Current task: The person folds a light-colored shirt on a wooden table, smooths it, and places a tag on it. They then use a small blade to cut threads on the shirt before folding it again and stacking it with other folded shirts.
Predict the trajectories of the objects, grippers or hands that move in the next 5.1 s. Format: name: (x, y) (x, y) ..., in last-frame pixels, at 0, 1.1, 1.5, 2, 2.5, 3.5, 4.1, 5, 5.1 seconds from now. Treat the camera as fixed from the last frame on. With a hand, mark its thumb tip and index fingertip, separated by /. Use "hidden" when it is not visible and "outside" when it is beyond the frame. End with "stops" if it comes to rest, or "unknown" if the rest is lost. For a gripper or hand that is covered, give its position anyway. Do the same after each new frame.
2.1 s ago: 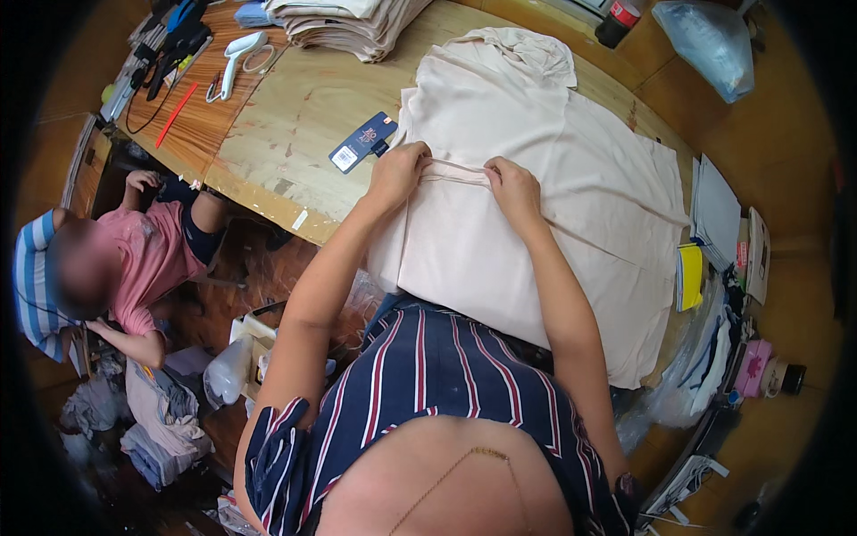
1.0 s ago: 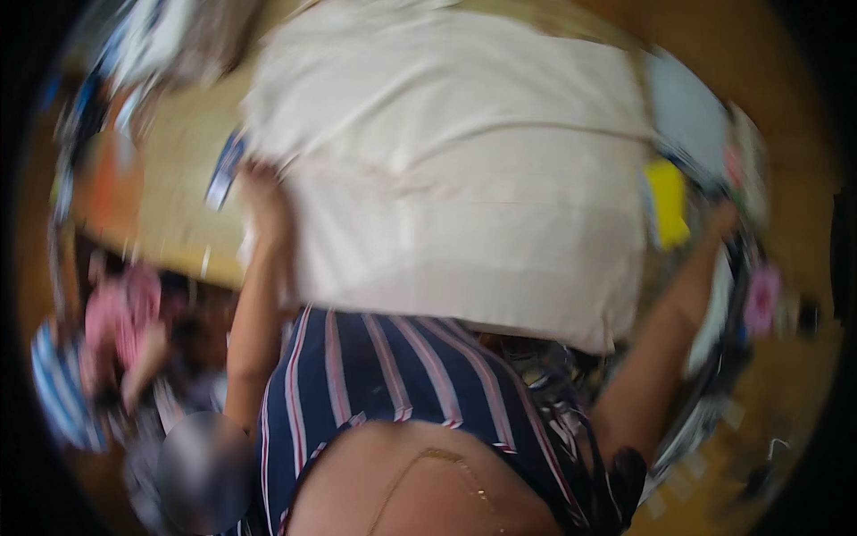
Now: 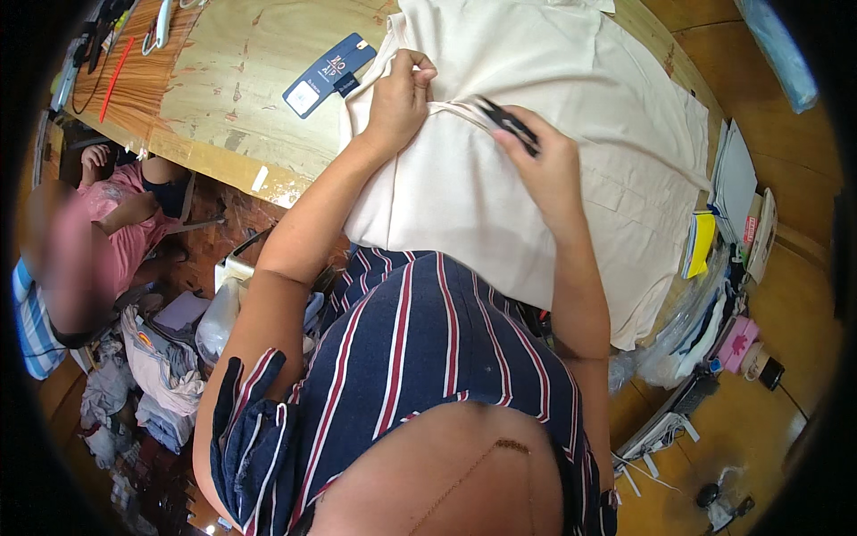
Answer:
cream shirt: (536, 167) (539, 137) (511, 163) (517, 170) (526, 132) (529, 126) stops
black thread snips: (509, 125) (461, 107) (460, 85) (507, 128) (521, 158) (492, 219) (466, 118) (438, 144) (436, 144)
left hand: (429, 68)/(423, 68) (379, 33)/(384, 41) (330, 134)/(295, 107) (357, 112)/(363, 98) (372, 102)/(371, 95) (414, 129)/(420, 116) (392, 133)/(400, 113) (396, 153)/(398, 147) (397, 154)/(399, 147)
right hand: (504, 135)/(511, 112) (450, 111)/(465, 111) (447, 95)/(463, 100) (484, 124)/(498, 123) (535, 155)/(535, 144) (512, 209)/(502, 192) (450, 138)/(461, 124) (452, 159)/(453, 133) (448, 158)/(450, 133)

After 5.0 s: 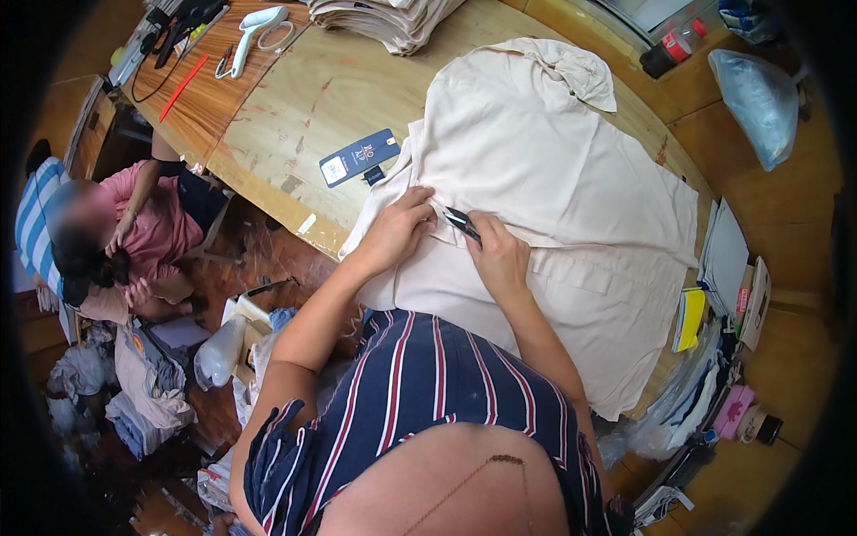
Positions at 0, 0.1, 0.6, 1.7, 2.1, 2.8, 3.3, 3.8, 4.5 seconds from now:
cream shirt: (538, 217) (539, 218) (544, 229) (527, 232) (512, 229) (534, 93) (630, 219) (563, 200) (568, 219)
black thread snips: (462, 222) (460, 223) (463, 224) (660, 344) stops
left hand: (427, 226)/(428, 221) (427, 227)/(429, 222) (429, 228)/(430, 222) (307, 154)/(298, 138) (402, 95)/(380, 72) unknown
right hand: (471, 237)/(474, 215) (468, 236)/(472, 215) (463, 234)/(469, 216) (602, 326)/(620, 309) (674, 290)/(679, 294) unknown

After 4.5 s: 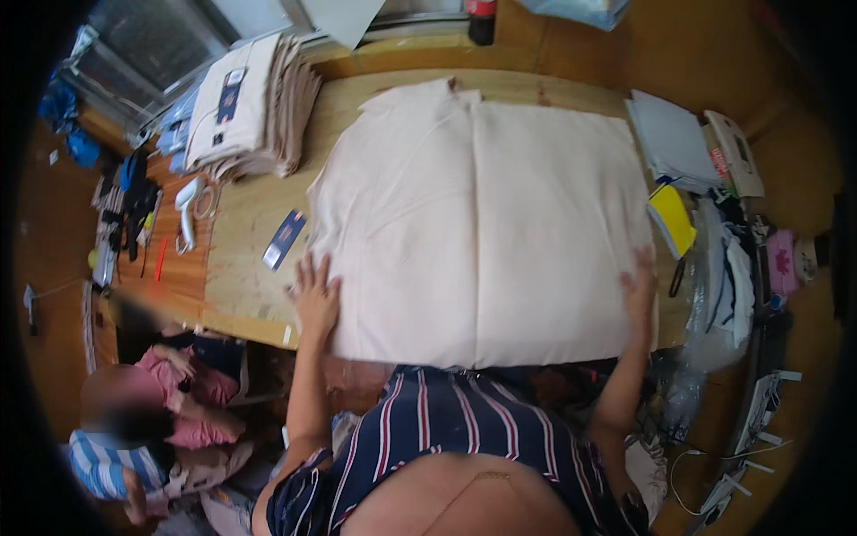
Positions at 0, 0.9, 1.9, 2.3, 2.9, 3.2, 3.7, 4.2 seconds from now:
cream shirt: (475, 234) (496, 235) (487, 227) (497, 199) (424, 257) stops
pale cardboard folding sheet: (672, 138) (672, 138) (672, 138) (674, 132) (753, 138) (521, 111) (354, 254) (365, 249)
left hand: (334, 285)/(322, 260) (418, 250)/(438, 232) (363, 136)/(359, 117) (467, 226)/(474, 189) (338, 278)/(321, 253) (359, 230)/(355, 202) (319, 299)/(306, 287) (344, 308)/(334, 289)
right hand: (633, 278)/(644, 258) (589, 203)/(597, 183) (585, 182)/(592, 163) (671, 172)/(685, 166) (780, 211)/(779, 207) (584, 224)/(592, 202) (451, 282)/(459, 262) (435, 295)/(449, 269)

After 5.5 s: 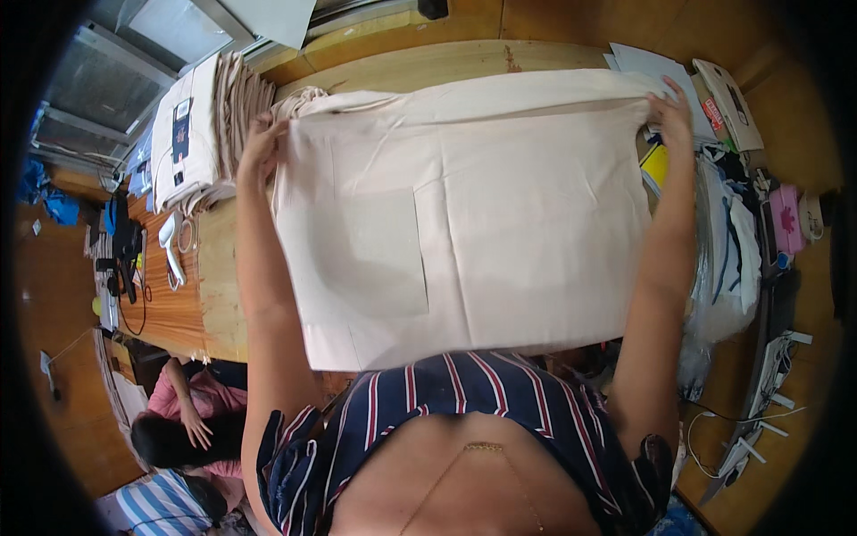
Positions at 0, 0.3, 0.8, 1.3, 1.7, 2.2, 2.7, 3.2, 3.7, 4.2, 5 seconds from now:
cream shirt: (469, 228) (464, 279) (431, 285) (416, 274) (380, 319) (412, 302) (449, 267) (454, 240) (460, 263) (463, 293) (462, 252)
left hand: (280, 133)/(277, 124) (296, 285)/(294, 273) (331, 310)/(302, 273) (338, 306)/(309, 269) (336, 304)/(321, 277) (313, 286)/(315, 267) (342, 259)/(319, 229) (265, 310)/(248, 302) (348, 442)/(352, 415) (292, 467)/(294, 446) (314, 198)/(296, 177)
right hand: (645, 97)/(657, 79) (664, 237)/(671, 209) (609, 189)/(604, 176) (325, 144)/(320, 128) (425, 142)/(414, 155) (504, 318)/(514, 275) (613, 219)/(627, 195) (655, 224)/(661, 193) (652, 331)/(653, 315) (675, 337)/(674, 326) (630, 205)/(641, 190)

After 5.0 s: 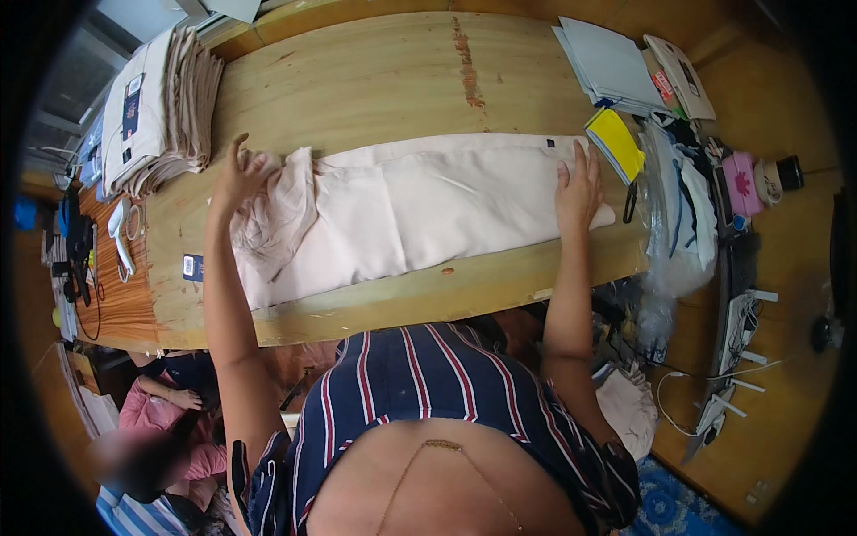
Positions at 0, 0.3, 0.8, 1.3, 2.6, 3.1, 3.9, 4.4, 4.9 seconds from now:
cream shirt: (408, 214) (407, 208) (404, 216) (419, 205) (409, 223) (419, 212) (400, 224) (356, 221) (337, 226)
left hand: (261, 162)/(244, 143) (225, 176)/(230, 163) (222, 144)/(217, 127) (415, 268)/(429, 232) (268, 286)/(251, 267) (260, 290)/(242, 264) (384, 227)/(373, 187) (405, 149)/(421, 155) (415, 145)/(415, 118)
right hand: (577, 162)/(588, 147) (577, 152)/(586, 149) (604, 151)/(610, 155) (608, 226)/(619, 228) (325, 59)/(337, 47) (548, 212)/(541, 208) (562, 243)/(590, 242) (463, 234)/(452, 210) (513, 226)/(499, 210)

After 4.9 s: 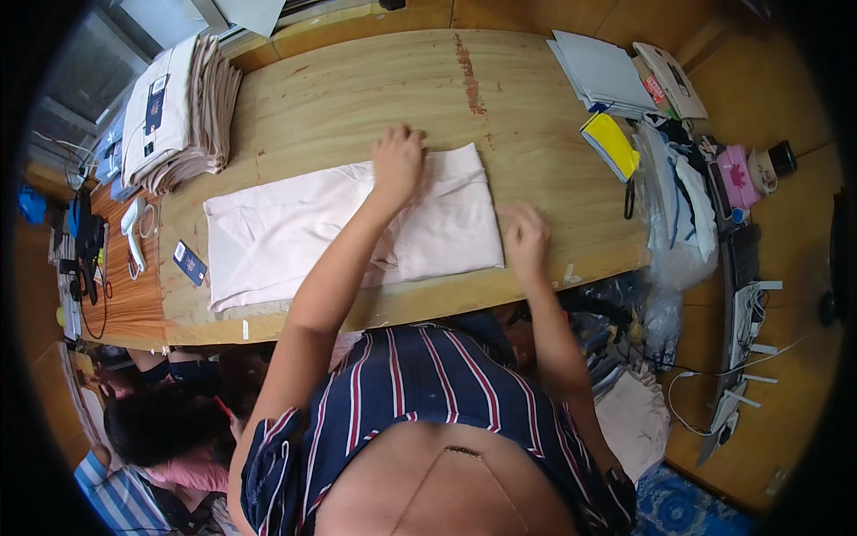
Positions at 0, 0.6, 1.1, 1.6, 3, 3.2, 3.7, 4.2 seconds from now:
cream shirt: (348, 228) (355, 224) (360, 226) (345, 228) (401, 162) (400, 161) (409, 188) (420, 233)
left hand: (424, 149)/(424, 124) (486, 161)/(482, 143) (496, 282)/(492, 234) (497, 244)/(493, 221) (408, 242)/(395, 240) (415, 235)/(405, 234) (389, 269)/(383, 268) (462, 207)/(460, 184)
right hand: (516, 223)/(502, 208) (507, 203)/(508, 203) (466, 201)/(450, 183) (522, 188)/(503, 177) (458, 242)/(469, 216) (447, 235)/(458, 210) (464, 259)/(474, 234) (626, 192)/(636, 190)

